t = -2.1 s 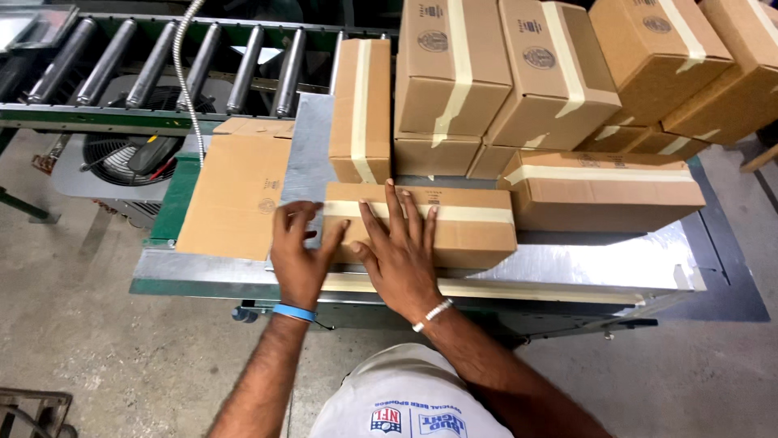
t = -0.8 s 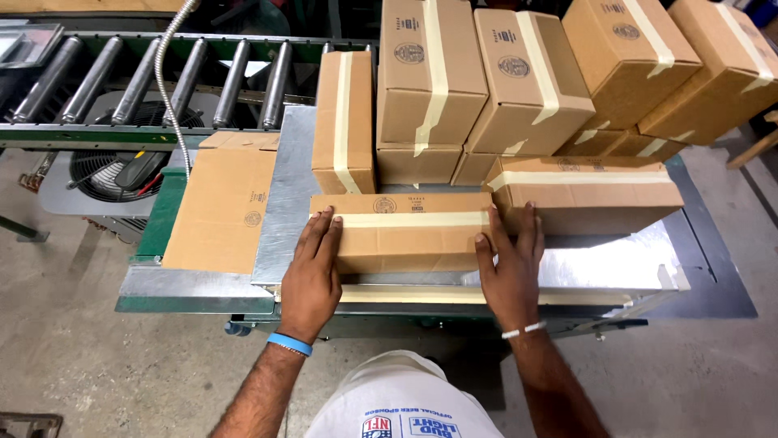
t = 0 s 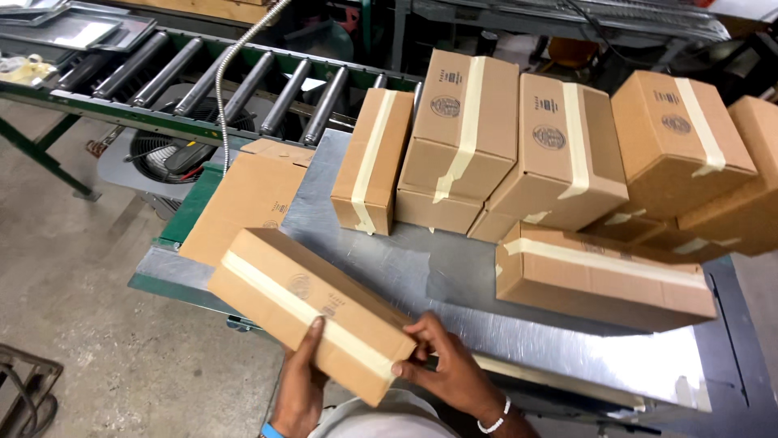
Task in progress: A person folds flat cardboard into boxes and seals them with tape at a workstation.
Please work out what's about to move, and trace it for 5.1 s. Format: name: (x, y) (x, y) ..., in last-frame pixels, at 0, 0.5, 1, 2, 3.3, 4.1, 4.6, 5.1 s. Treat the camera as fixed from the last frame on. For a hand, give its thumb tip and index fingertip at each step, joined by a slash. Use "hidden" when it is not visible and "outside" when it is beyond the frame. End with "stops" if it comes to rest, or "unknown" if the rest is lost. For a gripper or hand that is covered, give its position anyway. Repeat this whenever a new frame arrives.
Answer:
taped narrow cardboard box: (311, 313) (271, 113) (376, 114) (387, 117) stops
foldable cardboard box: (246, 201) (246, 201) (246, 201) (251, 207) (130, 263) (417, 271) (415, 250) (412, 255)
left hand: (318, 323)/(311, 308) (266, 131)/(286, 125) (379, 86)/(378, 115) (234, 240)/(186, 255) (310, 223)/(287, 227) (298, 293)/(301, 230) (327, 242)/(327, 218) (329, 239)/(340, 219)
right hand: (395, 369)/(408, 337) (443, 338)/(440, 325) (427, 308)/(428, 299) (403, 285)/(404, 277) (432, 331)/(448, 294) (519, 349)/(564, 302) (490, 286)/(491, 266) (480, 282)/(497, 270)

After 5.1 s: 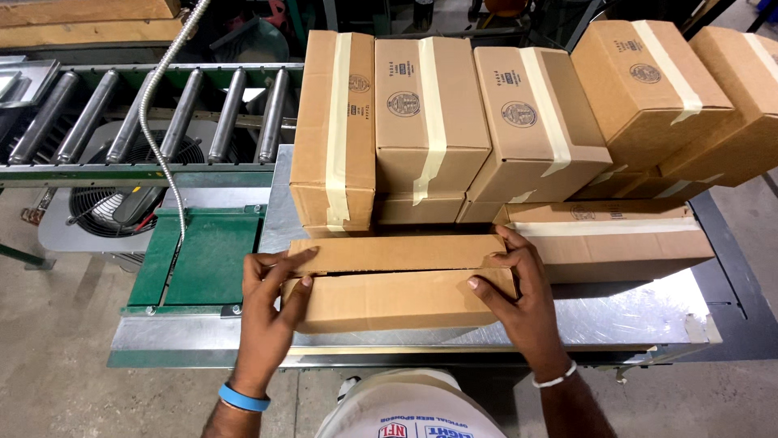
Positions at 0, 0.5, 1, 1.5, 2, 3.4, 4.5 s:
strip of masking tape: hidden hidden hidden hidden hidden (662, 344) (625, 437)
left hand: (305, 279)/(311, 252) (333, 307)/(329, 260) (347, 316)/(333, 258) (345, 314)/(322, 250) (375, 318)/(369, 260) (352, 314)/(358, 262) (363, 314)/(365, 257)
right hand: (475, 282)/(489, 266) (470, 280)/(473, 274) (478, 280)/(488, 231) (480, 278)/(489, 230) (483, 277)/(489, 231) (696, 314)/(694, 311) outside

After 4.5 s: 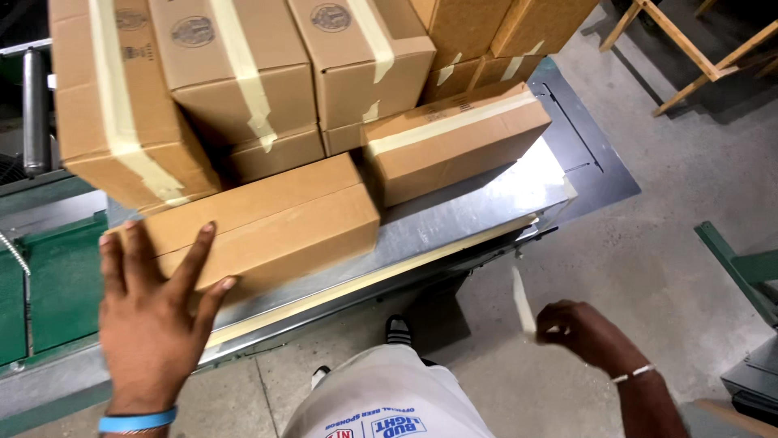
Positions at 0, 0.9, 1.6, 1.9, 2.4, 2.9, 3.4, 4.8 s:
foldable cardboard box: (249, 234) (245, 240) (241, 239) (241, 239) (241, 239) (241, 239) (241, 239) (273, 222)
strip of masking tape: (523, 302) (278, 240) (291, 221) (266, 214) (191, 235) (192, 207) (224, 202) (239, 194)
left hand: (233, 283)/(208, 223) (247, 267)/(218, 220) (320, 232)/(269, 184) (270, 282)/(237, 246) (51, 336)/(58, 311) (36, 274)/(43, 265) (115, 252)/(122, 245) (166, 253)/(168, 256)
right hand: (537, 338)/(535, 337) (274, 198)/(288, 149) (283, 196)/(293, 136) (290, 170)/(316, 131) (290, 164)/(324, 134) (308, 149)/(323, 138) (301, 160)/(309, 133) (300, 164)/(311, 127)

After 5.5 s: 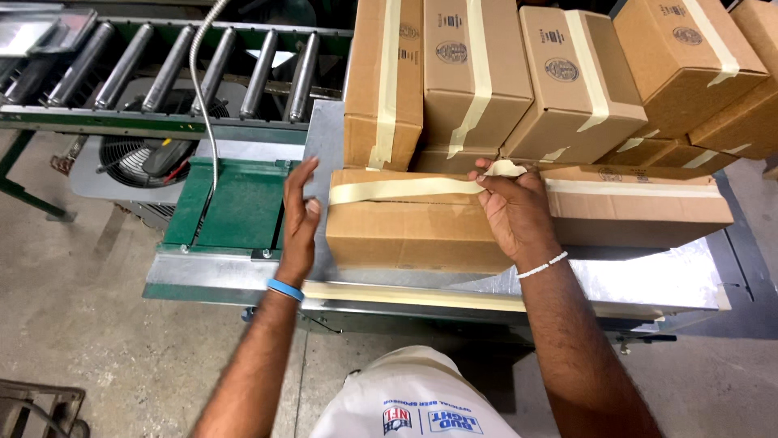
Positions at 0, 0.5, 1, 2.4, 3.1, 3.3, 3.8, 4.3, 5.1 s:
foldable cardboard box: (421, 219) (420, 220) (429, 223) (430, 224) (428, 224) (435, 226) (436, 233) (439, 272) (428, 249)
strip of masking tape: (416, 186) (423, 188) (445, 196) (440, 209) (432, 209) (436, 214) (439, 224) (441, 308) hidden
left hand: (317, 199)/(316, 161) (364, 226)/(358, 185) (361, 226)/(357, 184) (454, 253)/(448, 226) (410, 225)/(371, 186) (377, 233)/(344, 192) (366, 250)/(344, 204) (305, 285)/(314, 286) (347, 269)/(302, 246)
right hand: (477, 179)/(495, 158) (501, 177)/(524, 168) (568, 190)/(572, 192) (537, 213)/(541, 226) (534, 211)/(540, 223) (533, 213)/(538, 226) (528, 262)/(522, 246) (606, 271)/(583, 301) (521, 284)/(513, 283)

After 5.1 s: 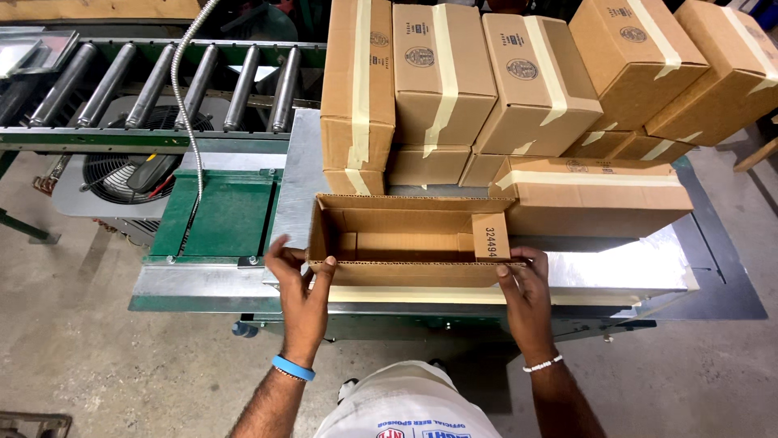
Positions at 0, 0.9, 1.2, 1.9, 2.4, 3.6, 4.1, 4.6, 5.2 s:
strip of masking tape: hidden hidden hidden hidden hidden (661, 296) (666, 318) (594, 387) (452, 257)
left hand: (332, 260)/(287, 240) (341, 242)/(293, 209) (338, 239)/(308, 201) (386, 268)/(374, 224) (381, 270)/(373, 221) (382, 269)/(374, 224) (380, 269)/(372, 223) (383, 266)/(375, 223) (387, 262)/(378, 222)
right hand: (499, 267)/(494, 268) (482, 242)/(530, 194) (474, 237)/(498, 202) (515, 254)/(520, 230) (693, 303)/(708, 287) (693, 267)/(686, 271) (725, 328)/(720, 324) (619, 379)/(616, 383) (472, 229)/(478, 213)

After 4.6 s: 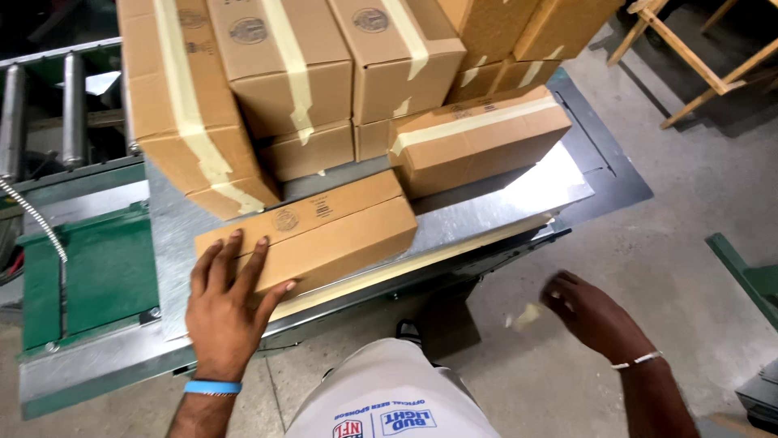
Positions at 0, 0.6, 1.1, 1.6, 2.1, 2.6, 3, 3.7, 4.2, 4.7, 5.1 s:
strip of masking tape: (528, 316) (352, 256) (338, 232) (307, 217) (277, 224) (285, 223) (294, 220) (297, 224) (303, 223) (314, 227) (321, 218)
left hand: (291, 282)/(264, 240) (295, 275)/(270, 235) (379, 240)/(307, 179) (267, 277)/(245, 262) (171, 280)/(166, 275) (185, 260)/(189, 262) (196, 255)/(201, 262) (207, 259)/(210, 270) (190, 256)/(190, 264) (264, 267)/(240, 238) (264, 267)/(241, 238)
right hand: (546, 302)/(544, 305) (364, 220)/(366, 200) (334, 208)/(349, 177) (346, 184)/(374, 162) (360, 178)/(382, 162) (375, 171)/(389, 166) (382, 174)/(392, 166) (378, 176)/(388, 160) (380, 177)/(392, 164) (409, 174)/(422, 169) (426, 174)/(431, 174)

